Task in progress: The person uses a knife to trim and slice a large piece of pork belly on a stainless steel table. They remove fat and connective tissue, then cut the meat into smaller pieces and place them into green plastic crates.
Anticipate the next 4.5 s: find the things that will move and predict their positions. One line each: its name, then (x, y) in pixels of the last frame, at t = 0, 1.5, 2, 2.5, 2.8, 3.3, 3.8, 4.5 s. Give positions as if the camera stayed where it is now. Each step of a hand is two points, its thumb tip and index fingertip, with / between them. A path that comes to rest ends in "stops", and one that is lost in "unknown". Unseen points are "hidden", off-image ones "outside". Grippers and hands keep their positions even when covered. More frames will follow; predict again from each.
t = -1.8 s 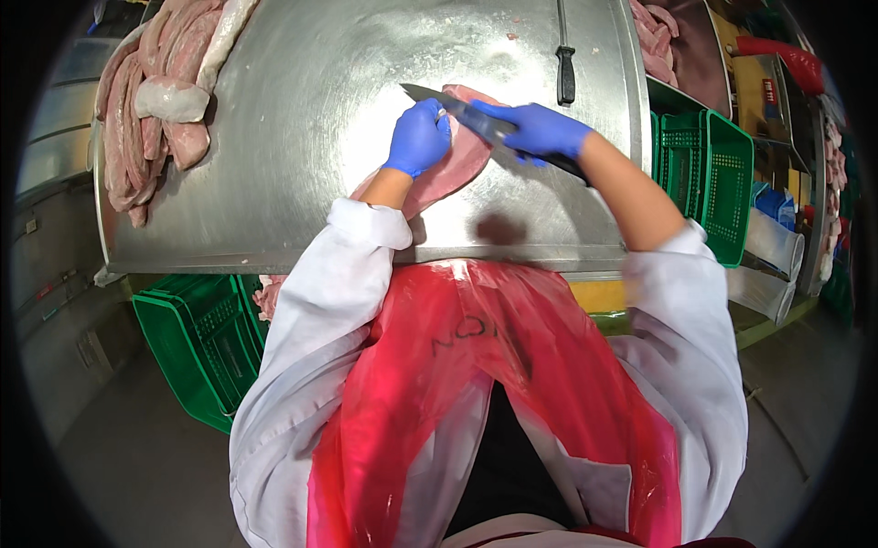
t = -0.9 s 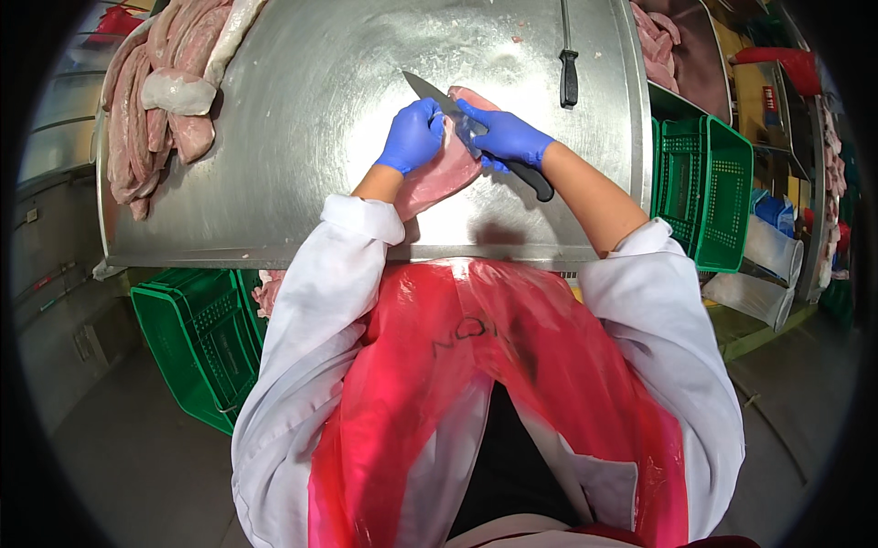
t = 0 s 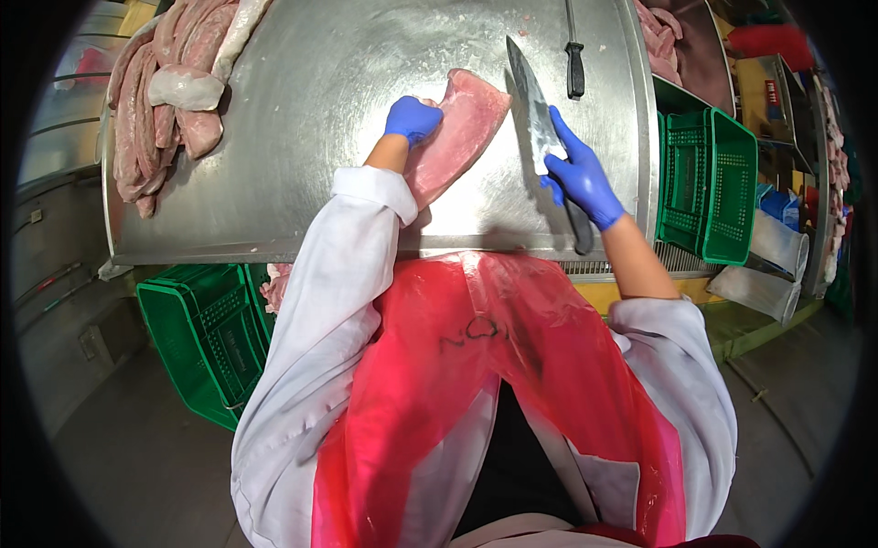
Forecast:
large black-handled knife: (546, 144) (442, 151) (440, 217) (378, 216) (368, 264) (498, 107) (495, 116) (446, 77)
lean pink pork loin: (442, 153) (421, 166) (425, 160) (392, 165) (380, 167) (380, 167) (426, 149) (399, 150)
wide strip of pork trimming: hidden (414, 100) (381, 113) (290, 154) (189, 302) hidden hidden hidden
left hand: (444, 107)/(426, 118) (418, 99)/(417, 107) (383, 90)/(388, 90) (248, 129)/(254, 115) (156, 307)/(158, 291) (329, 182)/(319, 168) (451, 103)/(446, 109) (386, 108)/(384, 115)
right hand: (546, 159)/(551, 112) (449, 171)/(444, 126) (439, 218)/(429, 172) (384, 228)/(363, 186) (384, 260)/(350, 232) (493, 112)/(517, 77) (494, 130)/(516, 91) (447, 84)/(451, 46)

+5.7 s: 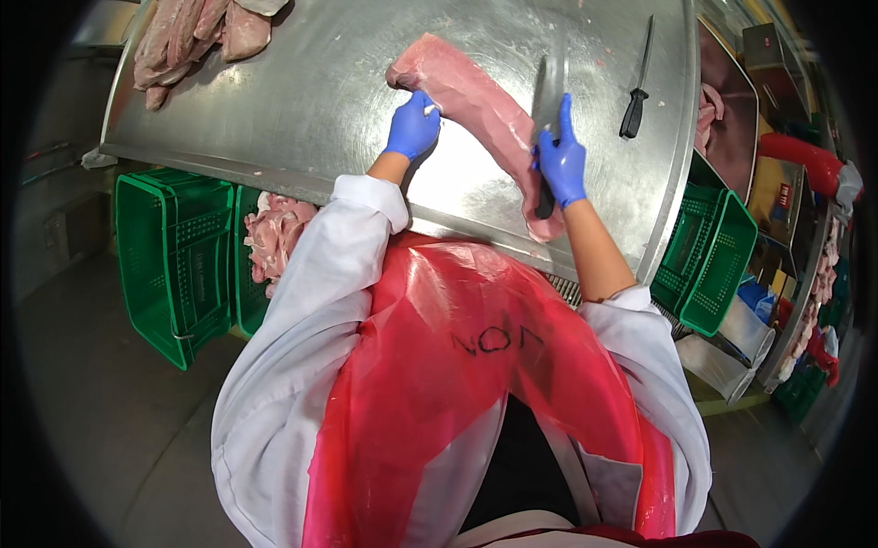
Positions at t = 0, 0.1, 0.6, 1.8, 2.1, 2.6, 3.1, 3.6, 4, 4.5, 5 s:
large black-handled knife: (553, 116) (517, 131) (479, 129) (436, 134) (382, 150) (469, 95) (436, 182) (420, 181) (519, 164) (525, 98) (450, 122)
lean pink pork loin: (491, 116) (492, 117) (516, 116) (514, 125) (470, 113) (486, 130) (484, 130) (493, 130) (493, 130) (491, 107) (497, 101)
fatty pork trimming: hidden hidden hidden hidden (310, 150) (352, 171) (361, 157) (359, 170) (254, 249) hidden hidden
left hand: (433, 107)/(429, 108) (434, 107)/(430, 108) (444, 100)/(438, 101) (480, 85)/(476, 76) (282, 164)/(283, 162) (366, 175)/(351, 164) (378, 168)/(373, 164) (340, 167)/(335, 163) (257, 246)/(254, 248) (389, 164)/(383, 156) (398, 163)/(396, 156)
right hand: (542, 134)/(566, 98) (520, 146)/(539, 105) (488, 149)/(489, 106) (404, 134)/(407, 128) (383, 162)/(397, 115) (468, 112)/(474, 67) (457, 195)/(433, 160) (453, 195)/(411, 166) (529, 199)/(526, 154) (530, 120)/(527, 81) (455, 145)/(443, 103)

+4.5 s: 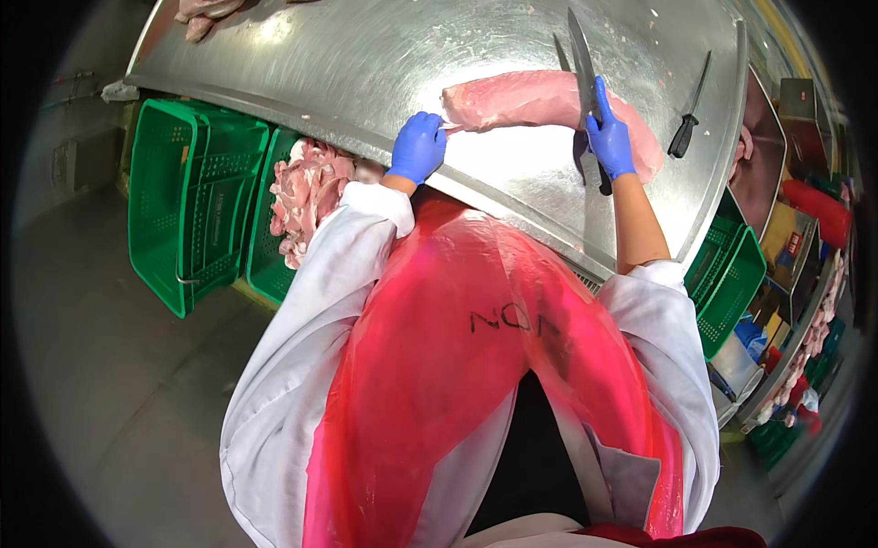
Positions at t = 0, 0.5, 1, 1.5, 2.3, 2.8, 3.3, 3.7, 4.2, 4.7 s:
large black-handled knife: (590, 99) (521, 104) (502, 173) (497, 168) (638, 139) (625, 129) (559, 179) (612, 282) (667, 298) (673, 271)
lean pink pork loin: (556, 100) (562, 95) (562, 100) (566, 101) (570, 105) (551, 122) (613, 129) (613, 129) (577, 106) (524, 143)
small pork sliver: hidden hidden (455, 133) (434, 113) hidden hidden hidden hidden hidden hidden
half piece of pork loin: hidden hidden hidden hidden hidden hidden (511, 71) (575, 144) hidden hidden
left hand: (446, 133)/(442, 124) (457, 134)/(455, 126) (449, 133)/(448, 128) (431, 116)/(430, 118) (495, 98)/(491, 54) (528, 136)/(533, 110) (521, 74)/(499, 51) (602, 120)/(606, 112) (612, 120)/(626, 98) (562, 114)/(566, 95)
right hand: (591, 120)/(595, 84) (521, 127)/(519, 84) (527, 196)/(504, 152) (518, 188)/(497, 146) (638, 146)/(663, 122) (616, 144)/(637, 112) (558, 218)/(577, 173) (595, 304)/(626, 284) (653, 311)/(679, 296) (661, 280)/(689, 262)

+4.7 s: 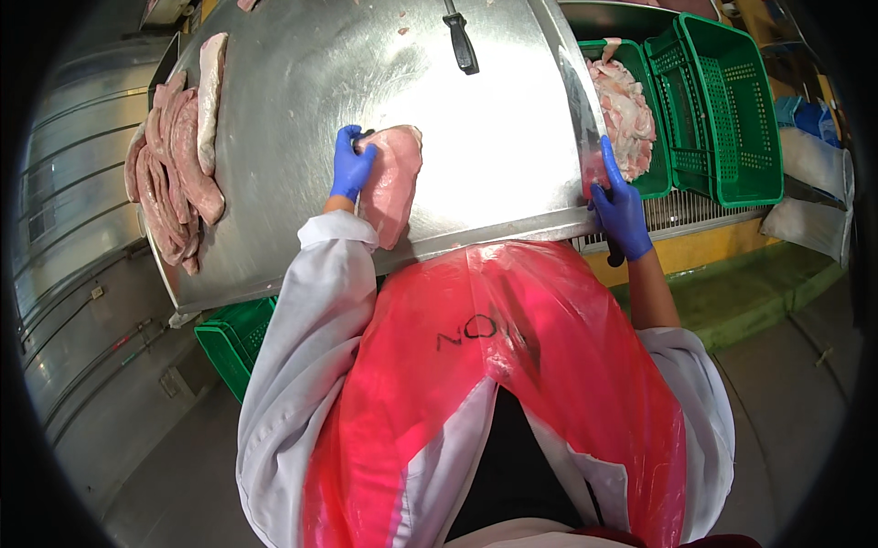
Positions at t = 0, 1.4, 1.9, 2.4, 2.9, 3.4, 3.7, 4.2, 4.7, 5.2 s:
large black-handled knife: (597, 167) (437, 165) (675, 136) (711, 201) (696, 216) (613, 112) (494, 88) (446, 155) (403, 160) (454, 179)
lean pink pork loin: (391, 185) (377, 151) (355, 158) hidden hidden hidden hidden hidden hidden hidden
pork loin with fat layer: (188, 162) (188, 162) (188, 162) (188, 162) (188, 162) (188, 162) (188, 162) (195, 163) (180, 173) (206, 164)
left hand: (377, 148)/(367, 132) (351, 118)/(333, 105) (356, 154)/(323, 141) outside (387, 160)/(390, 154) (293, 317)/(277, 319) (251, 305)/(235, 308) (210, 201)/(220, 198) (203, 200)/(195, 206) (258, 192)/(251, 187)
right hand: (594, 188)/(606, 140) (453, 184)/(440, 140) (668, 161)/(696, 120) (699, 218)/(726, 196) (682, 234)/(714, 212) (609, 143)/(626, 101) (507, 115)/(502, 67) (451, 175)/(449, 127) (413, 182)/(404, 134) (467, 210)/(464, 163)

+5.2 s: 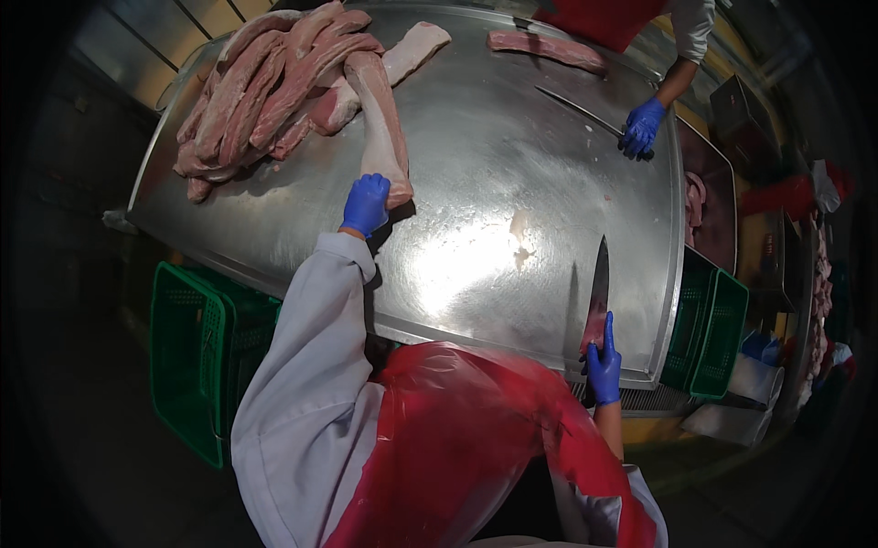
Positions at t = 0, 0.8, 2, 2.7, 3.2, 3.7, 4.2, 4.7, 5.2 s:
large black-handled knife: (595, 322) (540, 254) (444, 245) (443, 215) (438, 236) (454, 310) (612, 324) (616, 340) (608, 334)
pork loin with fat layer: (381, 126) (411, 247) (415, 236) (416, 199) (412, 202) (415, 213) (374, 189) (417, 241) (417, 236)
left hand: (385, 200)/(386, 191) (415, 162)/(392, 133) (411, 159)/(382, 137) (406, 227)/(391, 188) (414, 231)/(402, 193) (410, 219)/(397, 184) (373, 200)/(355, 192) (377, 208)/(357, 196) (401, 159)/(395, 140)
right hand: (591, 347)/(611, 316) (541, 274)/(549, 238) (448, 254)/(449, 218) (450, 214)/(444, 185) (443, 233)/(435, 203) (460, 316)/(455, 280) (611, 349)/(620, 307) (612, 363)/(634, 325) (604, 359)/(623, 321)

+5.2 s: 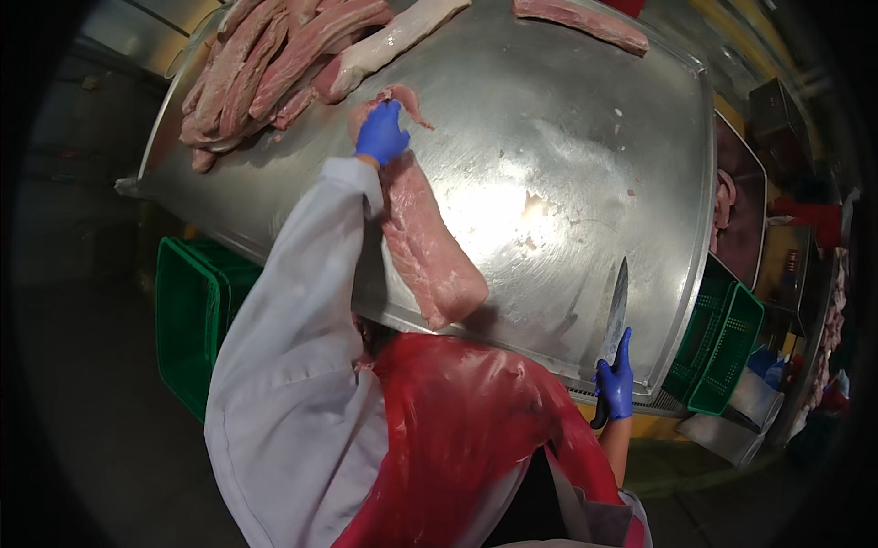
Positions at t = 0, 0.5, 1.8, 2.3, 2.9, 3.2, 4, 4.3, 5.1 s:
large black-handled knife: (612, 342) (605, 364) (589, 261) (549, 206) (616, 302) (540, 229) (495, 262) (470, 260) (639, 306)
pork loin with fat layer: (418, 219) (416, 227) (587, 233) (593, 239) (591, 248) (595, 253) (587, 249) (579, 255) (564, 244)
thin tapered pork strip: (409, 101) (399, 117) (369, 198) (400, 199) (401, 200) (401, 200) (401, 200) (401, 200) (288, 294)
left hand: (407, 133)/(401, 113) (356, 135)/(349, 137) (520, 164)/(514, 152) (489, 179)/(485, 175) (488, 217)/(485, 200) (485, 227)/(484, 219) (462, 226)/(461, 218) (454, 229)/(452, 221) (296, 305)/(288, 306)
right hand: (604, 368)/(630, 330) (593, 383)/(626, 356) (580, 278)/(611, 252) (547, 223)/(563, 183) (635, 321)/(615, 276) (545, 251)/(549, 207) (505, 276)/(499, 236) (484, 281)/(480, 246) (630, 328)/(651, 295)

